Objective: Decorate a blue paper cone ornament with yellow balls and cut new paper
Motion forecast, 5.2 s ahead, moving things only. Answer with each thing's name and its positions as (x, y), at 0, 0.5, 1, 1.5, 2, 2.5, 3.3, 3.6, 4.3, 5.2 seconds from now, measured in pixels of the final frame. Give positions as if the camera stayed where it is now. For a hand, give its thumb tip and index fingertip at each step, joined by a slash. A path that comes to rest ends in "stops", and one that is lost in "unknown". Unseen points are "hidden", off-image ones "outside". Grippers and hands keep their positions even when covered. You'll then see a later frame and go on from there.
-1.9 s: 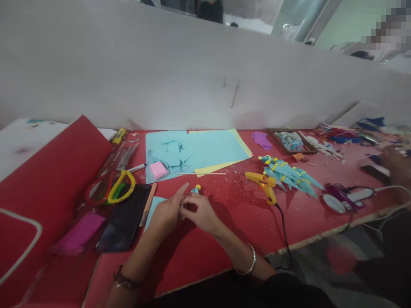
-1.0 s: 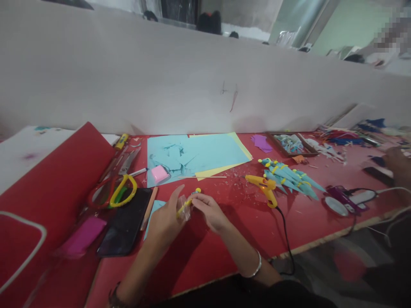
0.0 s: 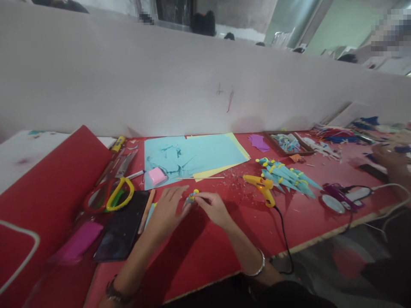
left hand: (187, 202)/(187, 189) (189, 206)/(192, 204) (187, 207)/(189, 209) (183, 205)/(179, 216) (176, 198)/(180, 196) (177, 201)/(177, 206) (182, 203)/(182, 209) (173, 196)/(170, 217) (170, 197)/(164, 214) (195, 220)/(192, 224)
right hand: (196, 198)/(190, 200) (192, 202)/(190, 206) (195, 201)/(193, 202) (197, 198)/(193, 199) (201, 193)/(196, 195) (201, 195)/(197, 198) (201, 194)/(196, 195) (199, 197)/(196, 196) (198, 198)/(198, 200) (205, 195)/(203, 194)

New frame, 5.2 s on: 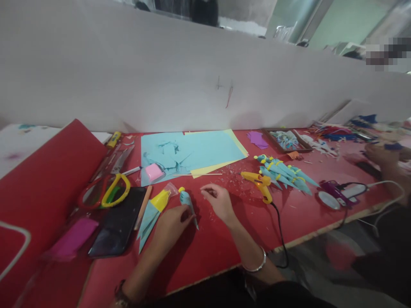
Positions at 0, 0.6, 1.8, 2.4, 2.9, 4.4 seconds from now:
blue paper cone ornament with yellow ball: (188, 204) (188, 204) (187, 203) (188, 206) (190, 205) (186, 188)
left hand: (192, 216)/(189, 221) (191, 217)/(190, 220) (192, 217)/(190, 221) (193, 218)/(189, 223) (183, 205)/(187, 207) (195, 193)/(190, 202)
right hand: (202, 192)/(200, 191) (188, 199)/(184, 198) (188, 200)/(185, 199) (206, 192)/(202, 192) (209, 219)/(207, 220) (206, 182)/(204, 178)

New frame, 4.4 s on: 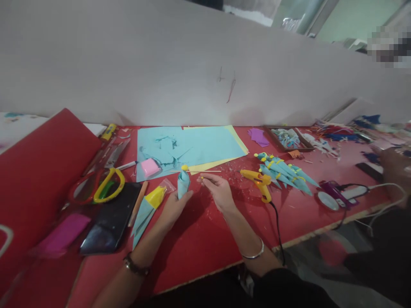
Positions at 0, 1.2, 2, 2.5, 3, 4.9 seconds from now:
blue paper cone ornament with yellow ball: (182, 186) (189, 192) (179, 184) (175, 183) (174, 183) (191, 188)
tiny yellow decoration piece: (202, 179) (193, 189) (193, 188) (191, 190) (194, 188) (196, 185)
left hand: (192, 191)/(187, 200) (198, 199)/(198, 203) (192, 192)/(191, 197) (190, 192)/(193, 183) (189, 189)/(187, 196) (191, 189)/(194, 195)
right hand: (204, 180)/(202, 176) (197, 190)/(193, 189) (197, 192)/(193, 188) (192, 193)/(187, 188) (199, 186)/(199, 185) (199, 186)/(196, 185)

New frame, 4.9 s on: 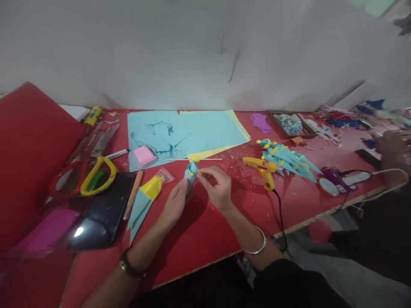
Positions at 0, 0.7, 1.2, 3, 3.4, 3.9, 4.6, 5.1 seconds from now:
blue paper cone ornament with yellow ball: (190, 177) (192, 180) (192, 178) (192, 180) (200, 178) (192, 188) (177, 177) (166, 174)
small clear bag of yellow decorations: (157, 182) (157, 182) (157, 182) (157, 182) (157, 182) (162, 179) (169, 190) (174, 198)
right hand: (199, 175)/(196, 174) (197, 178)/(191, 175) (200, 179)/(196, 178) (200, 182)/(202, 163) (203, 178)/(202, 167) (191, 183)/(192, 177) (187, 182)/(183, 177) (181, 196)/(176, 195)

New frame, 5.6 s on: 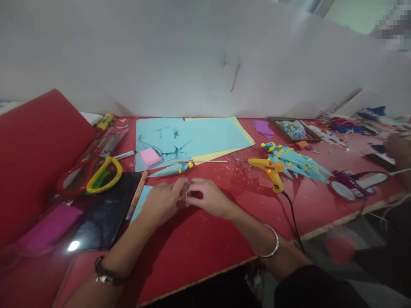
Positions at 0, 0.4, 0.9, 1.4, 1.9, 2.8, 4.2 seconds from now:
blue paper cone ornament with yellow ball: (172, 169) (172, 169) (172, 169) (174, 170) (183, 179) hidden (173, 163)
tiny yellow decoration piece: hidden (193, 174) (194, 181) (191, 178) (195, 178) (202, 178) (196, 173)
left hand: (184, 197)/(183, 187) (189, 197)/(180, 181) (192, 201)/(187, 185) (174, 179)/(173, 168) (182, 183)/(177, 184) unknown
right hand: (185, 200)/(185, 202) (196, 176)/(192, 178) (195, 177)/(195, 183) (193, 179)/(192, 179) (196, 174)/(191, 175) (199, 171)/(201, 178) (198, 172)/(198, 172)

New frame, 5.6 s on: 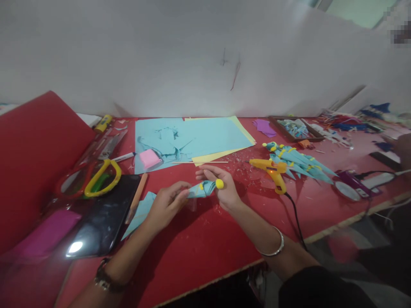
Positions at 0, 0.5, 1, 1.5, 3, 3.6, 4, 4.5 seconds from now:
blue paper cone ornament with yellow ball: (202, 190) (191, 177) (187, 172) (189, 173) (193, 173) (181, 168) stops
left hand: (189, 189)/(192, 195) (186, 186)/(182, 196) (185, 184)/(182, 194) (187, 185)/(184, 194) (191, 187)/(187, 195) (181, 181)/(178, 191) stops
right hand: (204, 170)/(200, 168) (203, 172)/(205, 172) (210, 166)/(209, 167) (206, 171)/(203, 168) (209, 173)/(204, 172) (202, 202)/(200, 205) (193, 212)/(191, 204) (187, 208)/(184, 203)

